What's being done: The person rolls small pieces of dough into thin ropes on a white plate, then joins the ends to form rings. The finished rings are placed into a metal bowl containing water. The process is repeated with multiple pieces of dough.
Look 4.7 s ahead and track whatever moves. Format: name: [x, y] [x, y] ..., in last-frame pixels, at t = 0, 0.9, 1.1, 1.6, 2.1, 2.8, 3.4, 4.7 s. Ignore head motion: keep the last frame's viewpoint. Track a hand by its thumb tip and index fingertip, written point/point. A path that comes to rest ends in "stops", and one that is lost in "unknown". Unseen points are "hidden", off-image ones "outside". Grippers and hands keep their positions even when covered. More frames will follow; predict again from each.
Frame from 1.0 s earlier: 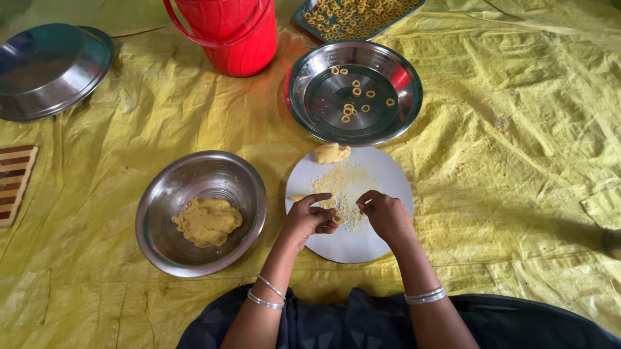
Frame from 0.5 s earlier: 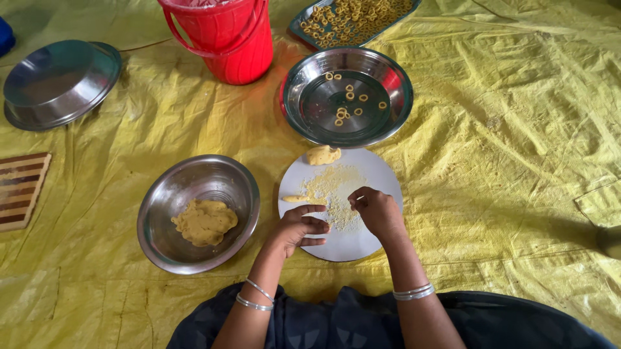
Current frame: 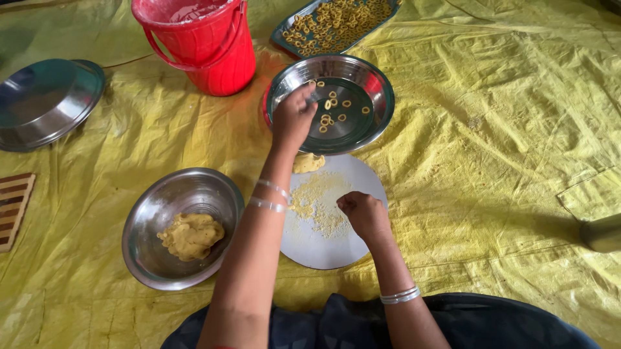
thin dough strand: [336, 206] [320, 207] [319, 206] [321, 213] hidden hidden hidden hidden
short yellow dough log: [289, 205] [289, 205] [289, 205] [289, 205] [289, 205] [289, 205] [294, 206] [322, 208]
left hand: [317, 102]/[313, 83] [309, 211]/[311, 204] [314, 208]/[318, 206] [315, 211]/[319, 212] [317, 218]/[314, 207] [317, 216]/[319, 208] [293, 210]/[293, 199] [315, 209]/[317, 214]
right hand: [340, 202]/[344, 201] [324, 208]/[324, 200] [324, 208]/[324, 201] [321, 210]/[322, 206] [324, 207]/[322, 191] [334, 204]/[323, 214] [339, 215]/[336, 216] [324, 208]/[325, 204]

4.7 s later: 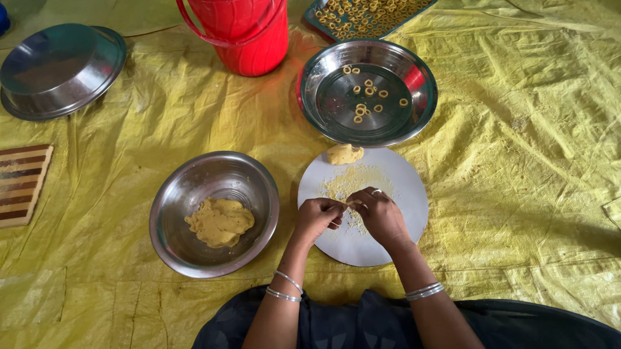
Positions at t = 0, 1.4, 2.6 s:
short yellow dough log: [346, 204] [323, 203] [322, 206]
left hand: [343, 205]/[343, 210] [313, 182]/[307, 194] [319, 191]/[310, 205]
right hand: [354, 205]/[355, 201] [363, 199]/[385, 166] [363, 248]/[374, 206]

